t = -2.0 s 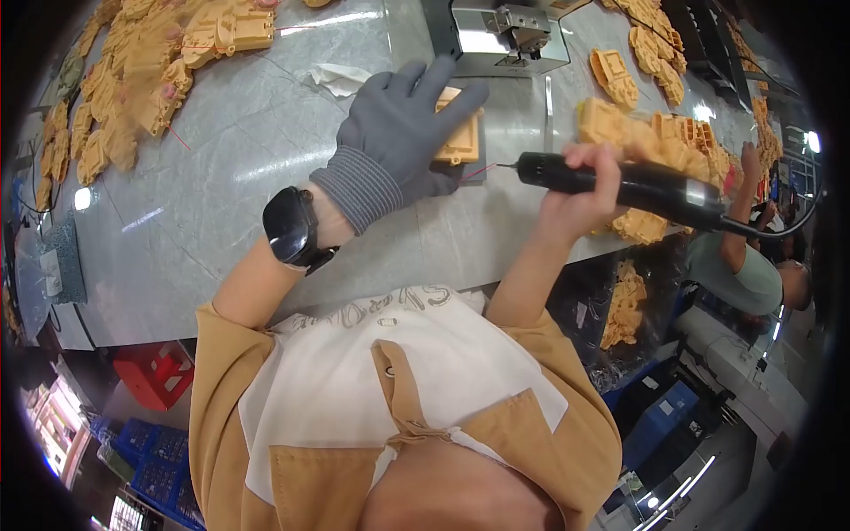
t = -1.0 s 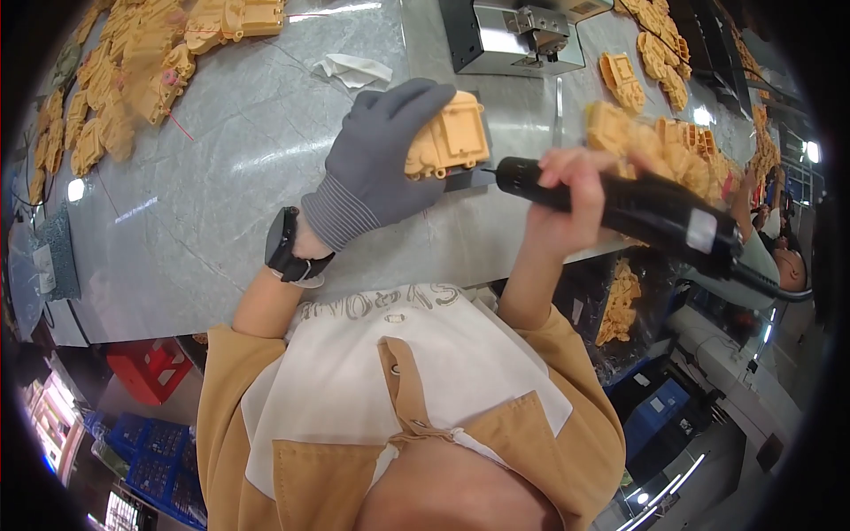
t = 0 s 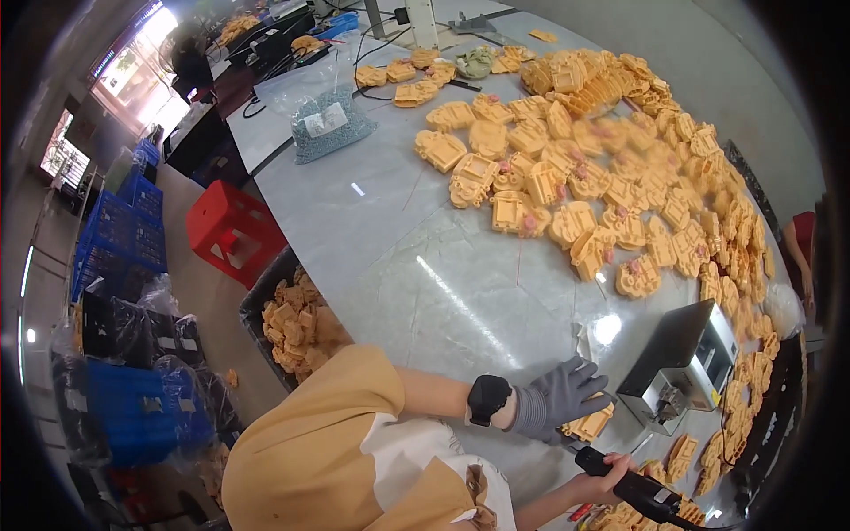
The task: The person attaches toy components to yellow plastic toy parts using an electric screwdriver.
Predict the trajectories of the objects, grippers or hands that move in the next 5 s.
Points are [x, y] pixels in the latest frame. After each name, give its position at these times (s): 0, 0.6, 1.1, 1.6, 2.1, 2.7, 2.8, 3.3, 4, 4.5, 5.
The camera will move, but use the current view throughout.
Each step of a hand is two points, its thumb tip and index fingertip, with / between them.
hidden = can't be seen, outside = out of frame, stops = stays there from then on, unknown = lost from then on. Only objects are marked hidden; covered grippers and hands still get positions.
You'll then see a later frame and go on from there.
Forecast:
black electric screwdriver: [630, 486] [631, 496] [632, 498] [632, 498] [628, 503] [628, 498] [629, 494] [627, 491] [722, 448] [687, 474] [728, 420]
yellow plastic toy housing: [586, 419] [597, 425] [597, 413] [601, 404] [605, 413] [587, 391] [588, 389] [585, 388] [582, 392] stops
left hand: [566, 439]/[604, 395] [589, 442]/[625, 400] [579, 429]/[618, 393] [596, 417]/[618, 375] [593, 431]/[618, 401] [579, 408]/[604, 380] [580, 406]/[607, 377] [578, 403]/[606, 374] [564, 411]/[594, 365] [556, 412]/[598, 364] [551, 410]/[597, 364]
right hand: [629, 457]/[651, 460] [635, 471]/[630, 476] [637, 475]/[631, 480] [639, 476]/[636, 479] [637, 475]/[635, 479] [622, 463]/[643, 472] [622, 456]/[644, 465] [619, 455]/[642, 463] [721, 409]/[739, 417] [687, 437]/[714, 443] [724, 391]/[739, 393]

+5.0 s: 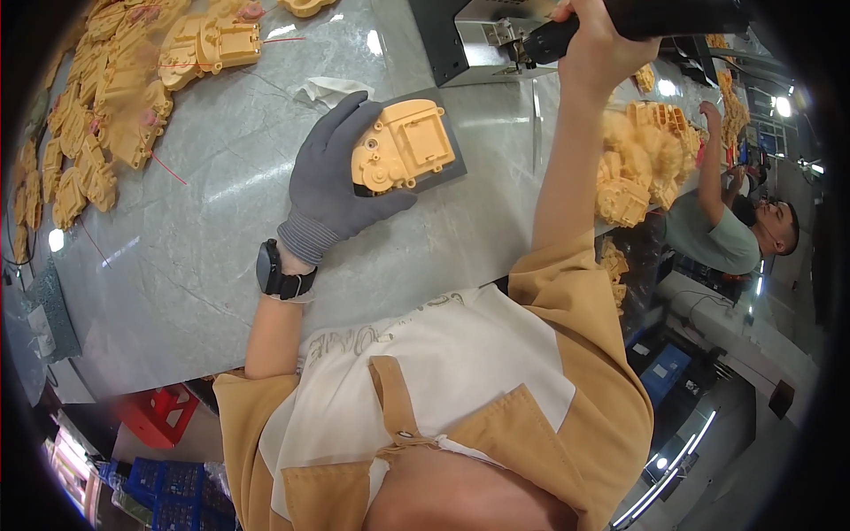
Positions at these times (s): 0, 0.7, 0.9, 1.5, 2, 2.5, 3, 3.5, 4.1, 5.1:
black electric screwdriver: [631, 19] [643, 31] [583, 32] [624, 57] [622, 51] [545, 40] [551, 38] [652, 165] [610, 94] [677, 63]
yellow plastic toy housing: [402, 146] [424, 155] [444, 155] [461, 162] [462, 163] [460, 163] [462, 162] [464, 160] [466, 165] [473, 164]
left hand: [401, 189]/[378, 103] [425, 194]/[408, 110] [438, 200]/[428, 116] [453, 204]/[436, 121] [452, 206]/[440, 124] [451, 205]/[437, 124] [455, 204]/[437, 123] [456, 208]/[443, 120] [457, 208]/[441, 121] [457, 207]/[457, 144]
right hand: outside outside outside [564, 31]/[602, 19] [606, 8]/[630, 4] outside outside [572, 123]/[636, 65] [508, 66]/[536, 55] [649, 19]/[688, 8]

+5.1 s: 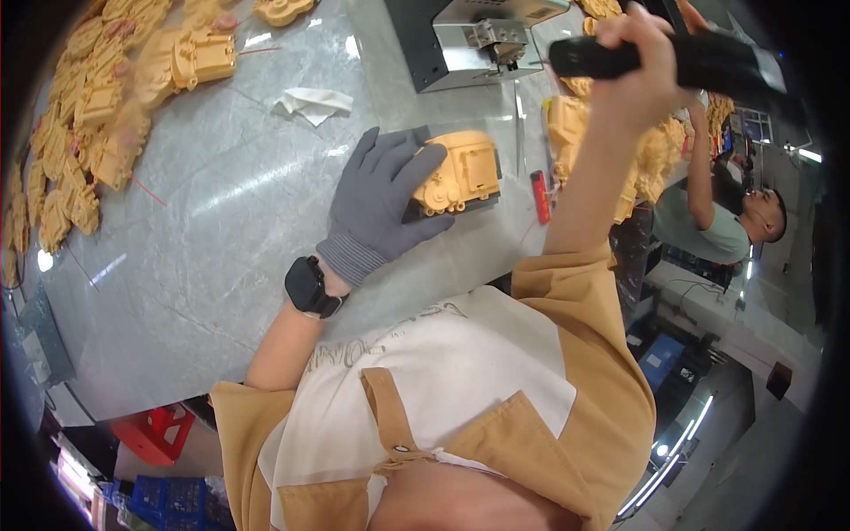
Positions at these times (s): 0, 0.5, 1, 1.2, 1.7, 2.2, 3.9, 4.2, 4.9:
black electric screwdriver: [664, 62] [645, 187] [597, 243] [598, 243] [589, 225] [562, 245] [617, 185] [644, 213] [732, 405]
yellow plastic toy housing: [456, 171] [452, 162] [452, 164] [451, 165] [452, 164] [450, 159] [447, 167] [466, 159] [155, 379]
left hand: [442, 215]/[439, 152] [440, 208]/[434, 143] [452, 213]/[434, 139] [450, 211]/[435, 141] [449, 211]/[436, 140] [443, 204]/[436, 136] [438, 207]/[432, 141] [454, 204]/[443, 130] [176, 377]/[153, 376]
right hand: [635, 18]/[676, 5] [593, 152]/[669, 105] [550, 213]/[633, 162] [554, 214]/[633, 163] [522, 197]/[599, 150] [454, 211]/[514, 171] [551, 161]/[605, 127] [553, 171]/[607, 141] [771, 393]/[754, 385]

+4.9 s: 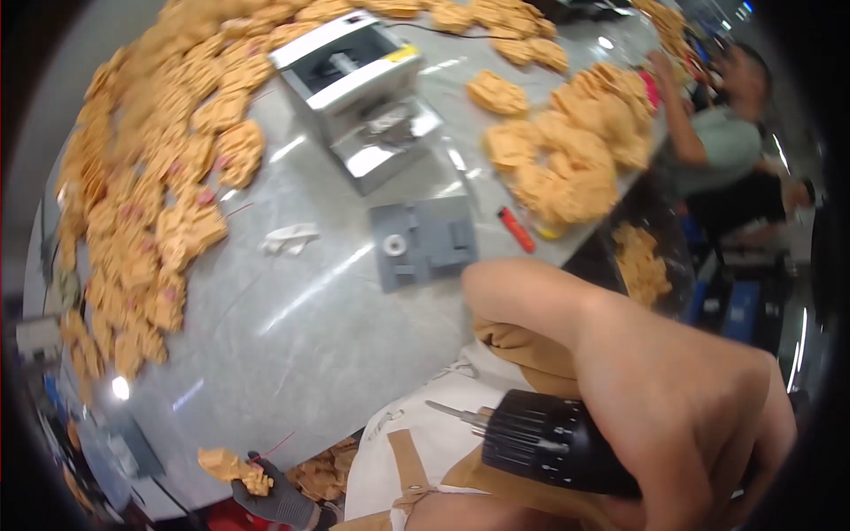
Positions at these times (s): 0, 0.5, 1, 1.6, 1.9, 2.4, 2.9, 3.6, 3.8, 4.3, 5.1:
black electric screwdriver: [564, 445] [538, 461] [520, 494] [540, 455] [570, 428] [561, 428] [572, 428] [411, 108] [476, 70] [511, 137] [488, 112]
yellow plastic toy housing: [198, 222] [198, 222] [198, 238] [423, 239] [433, 229] [431, 234] [441, 235] [409, 255] [411, 252] [404, 252] [402, 256]
left hand: [252, 467]/[233, 468] [257, 449]/[223, 453] [219, 235]/[176, 211] [427, 251]/[445, 173] [438, 255]/[443, 179] [415, 254]/[419, 187] [456, 267]/[458, 198] [425, 287]/[386, 242] [426, 283]/[385, 238] [424, 280]/[379, 232] [427, 280]/[380, 228]
right hand: [677, 416]/[655, 400] [588, 503]/[586, 479] [655, 451]/[651, 448] [679, 381]/[680, 394] [688, 372]/[688, 388] [676, 383]/[681, 406] [710, 338]/[715, 367] [386, 66]/[399, 46] [403, 47]/[435, 2] [440, 133]/[472, 73] [423, 121]/[450, 59]

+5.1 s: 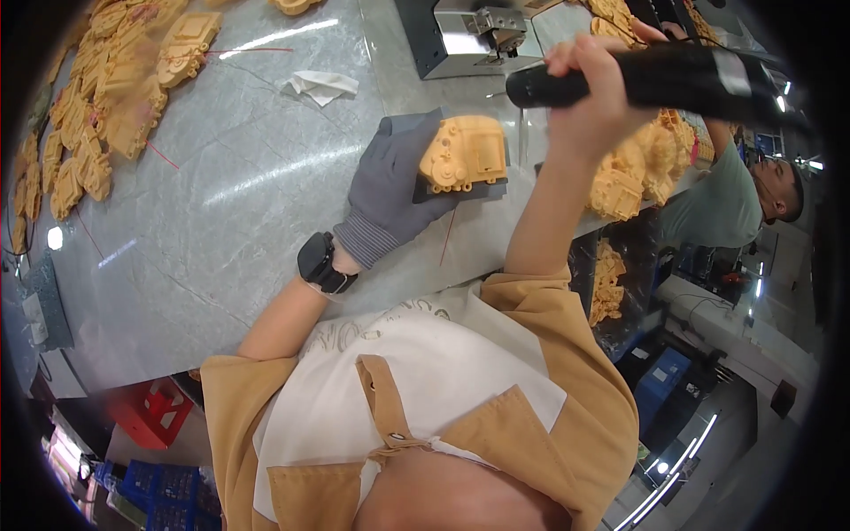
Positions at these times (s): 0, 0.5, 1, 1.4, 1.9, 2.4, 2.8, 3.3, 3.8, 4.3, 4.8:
black electric screwdriver: [644, 80] [610, 92] [585, 70] [595, 82] [594, 90] [605, 124] [593, 126] [594, 128] [596, 131] [605, 139] [618, 119]
left hand: [455, 193]/[442, 115] [455, 195]/[441, 120] [452, 195]/[445, 118] [453, 194]/[445, 121] [451, 195]/[444, 119] [455, 188]/[427, 120] [439, 177]/[429, 156] [437, 177]/[431, 160] [433, 178]/[432, 159] [438, 185]/[433, 151] [460, 192]/[436, 123]
right hand: [586, 44]/[636, 22] [527, 71]/[586, 30] [499, 58]/[557, 25] [506, 63]/[558, 14] [518, 70]/[578, 17] [581, 94]/[628, 31] [580, 114]/[609, 32] [575, 119]/[610, 32] [557, 115]/[598, 31] [568, 117]/[612, 53] [556, 80]/[618, 44]

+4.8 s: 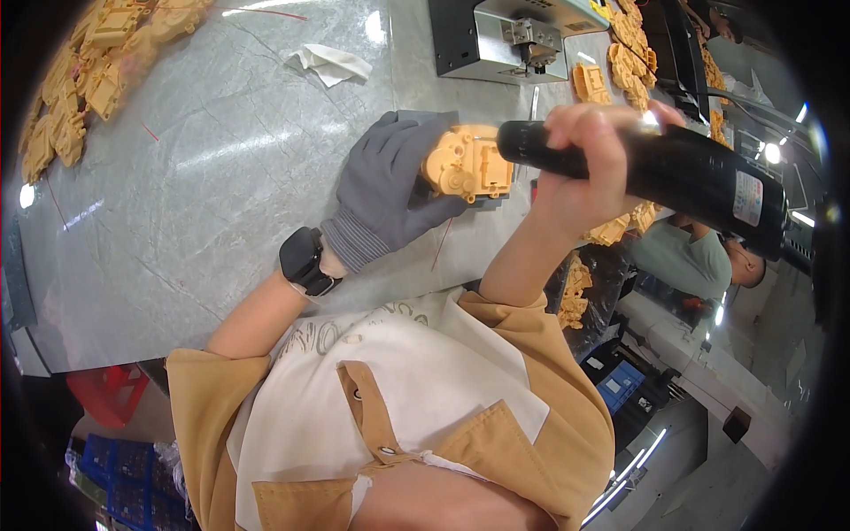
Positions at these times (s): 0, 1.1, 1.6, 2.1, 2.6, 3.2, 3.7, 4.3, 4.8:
black electric screwdriver: [644, 166] [639, 150] [629, 168] [697, 174] [661, 106] [574, 49] [663, 246] [642, 207] [660, 199]
yellow plastic toy housing: [469, 163] [469, 163] [464, 164] [466, 157] [452, 154] [463, 155] [463, 151] [463, 157] [451, 162]
left hand: [459, 198]/[448, 124] [453, 204]/[448, 125] [451, 198]/[446, 124] [444, 192]/[438, 121] [435, 194]/[436, 122] [442, 196]/[448, 121] [437, 193]/[447, 118] [441, 198]/[451, 126] [428, 202]/[428, 129]
right hand: [597, 116]/[659, 93] [527, 101]/[598, 91] [536, 115]/[599, 114] [679, 120]/[703, 123] [594, 56]/[623, 57] outside [627, 199]/[682, 174] [560, 161]/[611, 150] [612, 196]/[659, 159]

